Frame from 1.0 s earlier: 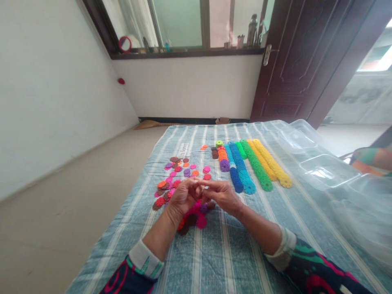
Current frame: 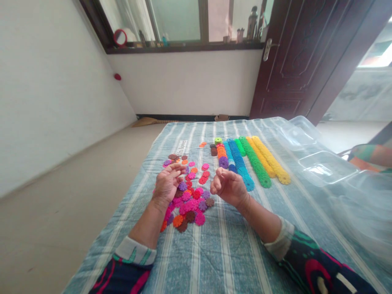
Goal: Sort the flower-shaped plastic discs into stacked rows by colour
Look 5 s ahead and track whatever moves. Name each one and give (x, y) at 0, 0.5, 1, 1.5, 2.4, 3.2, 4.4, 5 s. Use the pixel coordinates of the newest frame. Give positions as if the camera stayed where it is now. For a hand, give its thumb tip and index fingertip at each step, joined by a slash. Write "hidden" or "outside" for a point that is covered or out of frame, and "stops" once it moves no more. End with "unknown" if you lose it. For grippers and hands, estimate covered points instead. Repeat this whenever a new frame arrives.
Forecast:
left hand: (182, 170)/(180, 168) (201, 175)/(199, 176) (208, 181)/(204, 190) (201, 177)/(200, 178) unknown
right hand: (221, 172)/(221, 176) (218, 171)/(215, 177) (209, 178)/(207, 187) (206, 184)/(198, 179) (205, 193)/(193, 179) (212, 197)/(201, 185) (213, 194)/(205, 188) (214, 190)/(206, 188)

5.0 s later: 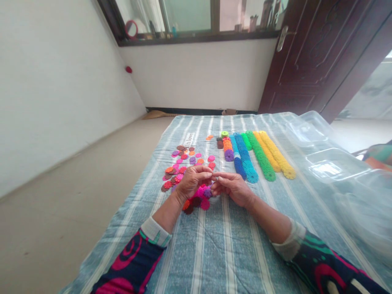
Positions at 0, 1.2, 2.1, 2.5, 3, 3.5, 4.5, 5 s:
left hand: (213, 176)/(212, 174) (176, 161)/(176, 159) (175, 162)/(177, 162) (213, 185)/(213, 188) (216, 186)/(214, 193) (217, 183)/(215, 188) unknown
right hand: (218, 178)/(211, 176) (222, 191)/(221, 194) (224, 186)/(225, 191) (226, 182)/(227, 185) (226, 181)/(226, 186) (226, 181)/(226, 186) (225, 185)/(225, 188) (223, 188)/(223, 190)

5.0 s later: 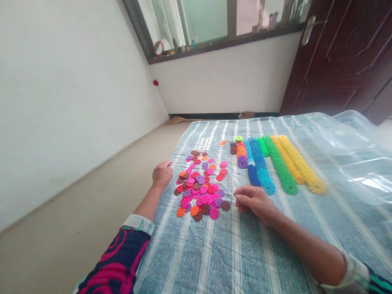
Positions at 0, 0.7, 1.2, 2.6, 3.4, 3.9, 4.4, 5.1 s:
left hand: (171, 168)/(174, 166) (186, 161)/(190, 161) (190, 159)/(192, 158) (229, 151)/(231, 152) (193, 152)/(193, 151) (195, 153)/(191, 155) unknown

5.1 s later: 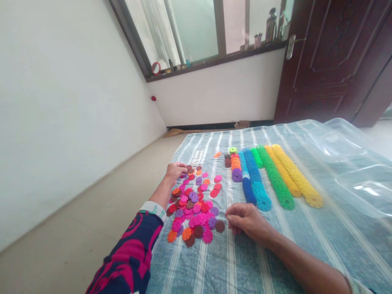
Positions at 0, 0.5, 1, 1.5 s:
brown flower-shaped disc: (185, 170) (224, 166) (225, 165) (228, 164)
left hand: (190, 170)/(187, 167) (222, 168)/(224, 165) (222, 166)/(224, 164) (227, 163)/(230, 161)

